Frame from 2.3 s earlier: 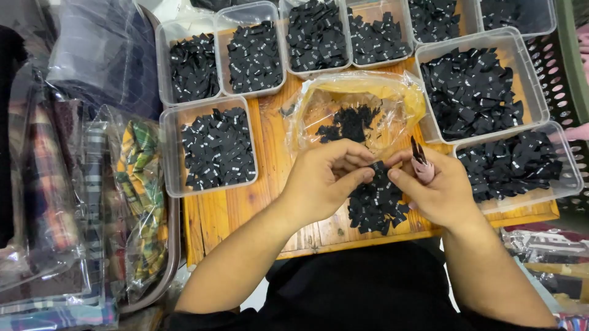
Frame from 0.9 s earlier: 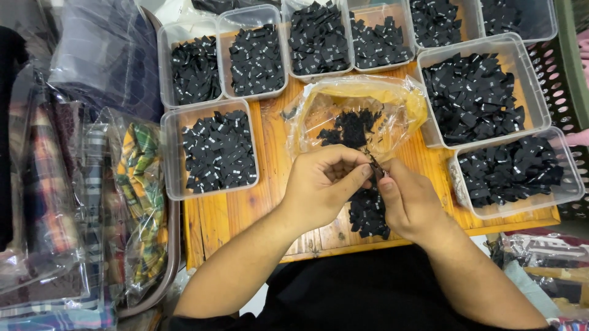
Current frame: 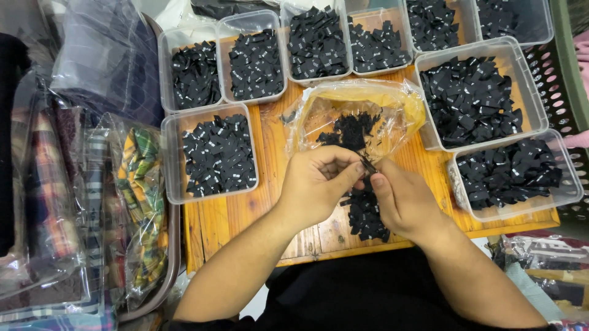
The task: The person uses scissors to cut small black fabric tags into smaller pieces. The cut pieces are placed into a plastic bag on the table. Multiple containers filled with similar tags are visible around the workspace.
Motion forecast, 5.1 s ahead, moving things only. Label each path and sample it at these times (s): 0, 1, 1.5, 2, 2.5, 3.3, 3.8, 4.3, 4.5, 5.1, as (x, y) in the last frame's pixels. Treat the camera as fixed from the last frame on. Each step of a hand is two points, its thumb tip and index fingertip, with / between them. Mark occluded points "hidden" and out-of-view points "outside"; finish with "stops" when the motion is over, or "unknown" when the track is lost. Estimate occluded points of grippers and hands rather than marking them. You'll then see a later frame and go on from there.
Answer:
pink-handled thread snips: (373, 172) (378, 160) (465, 302) (415, 204) (393, 163) (358, 163) stops
small black fabric tag: (364, 164) (350, 141) (344, 138) (341, 138) (346, 148) stops
left hand: (362, 165)/(365, 163) (344, 146)/(349, 138) (345, 147)/(341, 137) (341, 145)/(339, 135) (343, 147)/(342, 137) (342, 150)/(332, 137) (342, 151)/(329, 136) (343, 152)/(329, 136) stops
right hand: (377, 175)/(371, 183) (384, 162)/(379, 180) outside (484, 327)/(462, 318) (376, 158)/(373, 174) (358, 171)/(354, 171) (359, 168)/(354, 169) (361, 167)/(356, 173) (362, 167)/(356, 175) (363, 166)/(358, 178)

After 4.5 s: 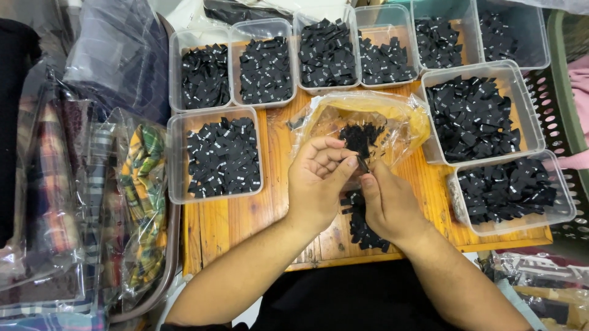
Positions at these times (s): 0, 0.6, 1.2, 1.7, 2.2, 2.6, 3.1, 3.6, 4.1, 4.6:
pink-handled thread snips: (365, 169) (366, 168) (363, 165) (379, 160) (398, 162) (403, 165) (410, 166) (423, 172) stops
small black fabric tag: (356, 156) (357, 155) (354, 155) (350, 152) (343, 150) (309, 112) hidden hidden hidden hidden
left hand: (353, 159)/(342, 146) (354, 159)/(340, 148) (352, 157)/(338, 146) (347, 152)/(340, 139) (331, 157)/(338, 132) (305, 117)/(305, 106) (310, 57)/(317, 44) (382, 180)/(390, 177) (334, 213)/(350, 212) (352, 206)/(350, 213)
right hand: (369, 176)/(362, 183) (371, 175)/(364, 186) (365, 165)/(362, 187) (385, 165)/(378, 194) (404, 167)/(393, 194) (412, 171)/(407, 198) (418, 173)/(412, 197) (430, 176)/(424, 204) (430, 181)/(423, 201) (429, 183)/(421, 203)

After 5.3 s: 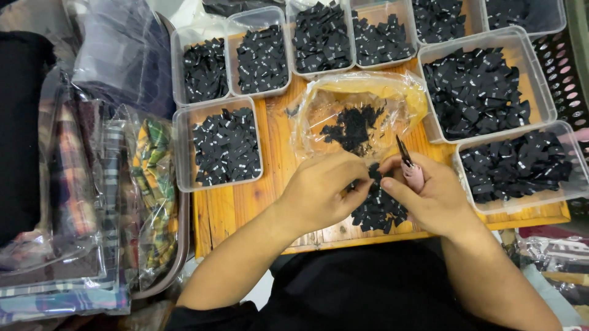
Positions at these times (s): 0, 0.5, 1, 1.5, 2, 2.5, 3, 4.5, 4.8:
pink-handled thread snips: (411, 172) (406, 171) (401, 179) (376, 178) (374, 176) (373, 177) (374, 179) (407, 153) (409, 152)
small black fabric tag: (375, 171) (370, 173) (370, 173) (364, 167) (363, 166) (363, 167) (364, 169) hidden hidden
left hand: (367, 177)/(371, 181) (371, 181)/(364, 178) (366, 175)/(366, 168) (356, 167)/(358, 161) (355, 167)/(358, 161) (356, 170)/(357, 164) (358, 174)/(358, 168) (299, 55)/(303, 44) (293, 64)/(302, 41)
right hand: (385, 178)/(383, 169) (381, 173)/(379, 168) (370, 178)/(370, 166) (378, 181)/(373, 179) (375, 180)/(371, 177) (377, 180)/(373, 181) (379, 182)/(376, 185) (415, 155)/(398, 176) (417, 154)/(400, 176)

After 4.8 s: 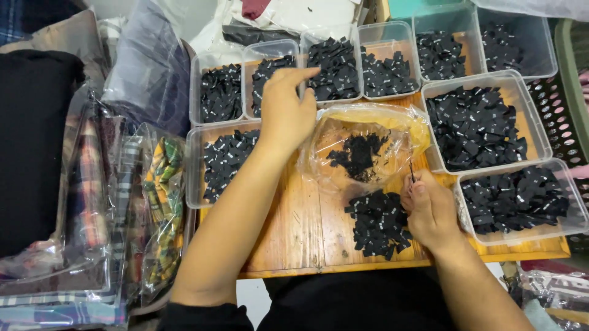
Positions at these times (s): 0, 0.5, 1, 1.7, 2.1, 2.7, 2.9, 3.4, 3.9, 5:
pink-handled thread snips: (413, 178) (410, 181) (405, 187) (409, 203) (411, 206) (419, 209) (411, 210) (382, 190) (369, 187) (367, 183)
small black fabric tag: hidden hidden hidden (363, 210) (370, 202) (383, 192) (385, 192) (368, 179) (357, 177) (357, 174)
left hand: (307, 91)/(317, 71) (349, 215)/(356, 211) (345, 212)/(345, 218) (357, 217)/(360, 215) (362, 207)/(369, 204) (378, 199)/(379, 187) (381, 200)/(382, 188) (358, 179)/(363, 177) (351, 175)/(354, 173) (351, 174)/(355, 174)
right hand: (421, 181)/(404, 201) (417, 181)/(400, 198) (411, 185)/(399, 203) (389, 208)/(384, 205) (386, 204)/(386, 203) (403, 212)/(397, 207) (418, 211)/(394, 219) (388, 197)/(383, 202) (375, 191)/(371, 193) (374, 187)/(372, 196)

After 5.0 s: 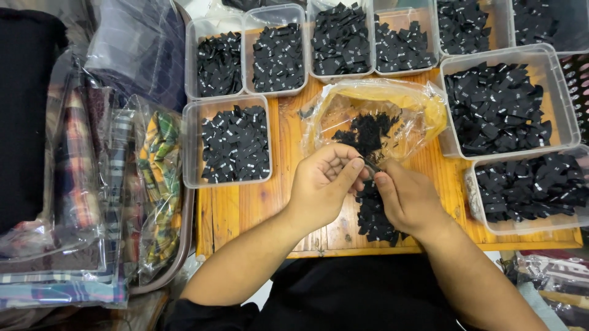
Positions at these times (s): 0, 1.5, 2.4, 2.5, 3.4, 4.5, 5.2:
pink-handled thread snips: (375, 170) (391, 164) (401, 168) (401, 169) (407, 167) (413, 163) (392, 165)
left hand: (359, 161)/(363, 161) (356, 159)/(370, 153) (350, 166)/(368, 137) (345, 165)/(359, 137) (374, 176)/(377, 154) (366, 165)/(368, 161) (357, 157)/(361, 148)
right hand: (383, 175)/(379, 184) (400, 167)/(388, 184) (371, 166)/(376, 160) (369, 167)/(377, 162) (373, 171)/(376, 167) (383, 162)/(379, 160) (389, 173)/(373, 170)

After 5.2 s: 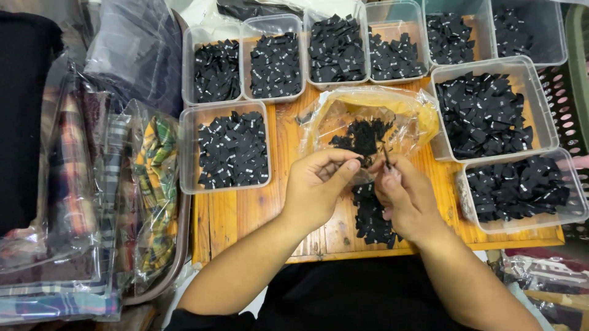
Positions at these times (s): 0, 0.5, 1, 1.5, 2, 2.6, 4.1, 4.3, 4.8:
pink-handled thread snips: (389, 168) (370, 173) (368, 173) (366, 174) (364, 171) (363, 163) (367, 166) (388, 158) (408, 193)
small black fabric tag: (364, 162) (361, 163) (359, 164) (359, 166) (357, 164) (357, 159) (362, 163) (360, 162) (386, 165)
left hand: (356, 160)/(360, 151) (357, 162)/(361, 158) (355, 165)/(359, 161) (354, 166)/(359, 161) (354, 164)/(358, 160) (351, 155)/(354, 154) (355, 160)/(360, 160) (351, 160)/(359, 158) (379, 165)/(391, 155)
right hand: (387, 175)/(370, 173) (376, 178)/(367, 183) (376, 178)/(365, 183) (375, 178)/(365, 186) (372, 176)/(366, 188) (369, 163)/(371, 187) (372, 167)/(375, 185) (397, 160)/(385, 183) (389, 198)/(393, 193)

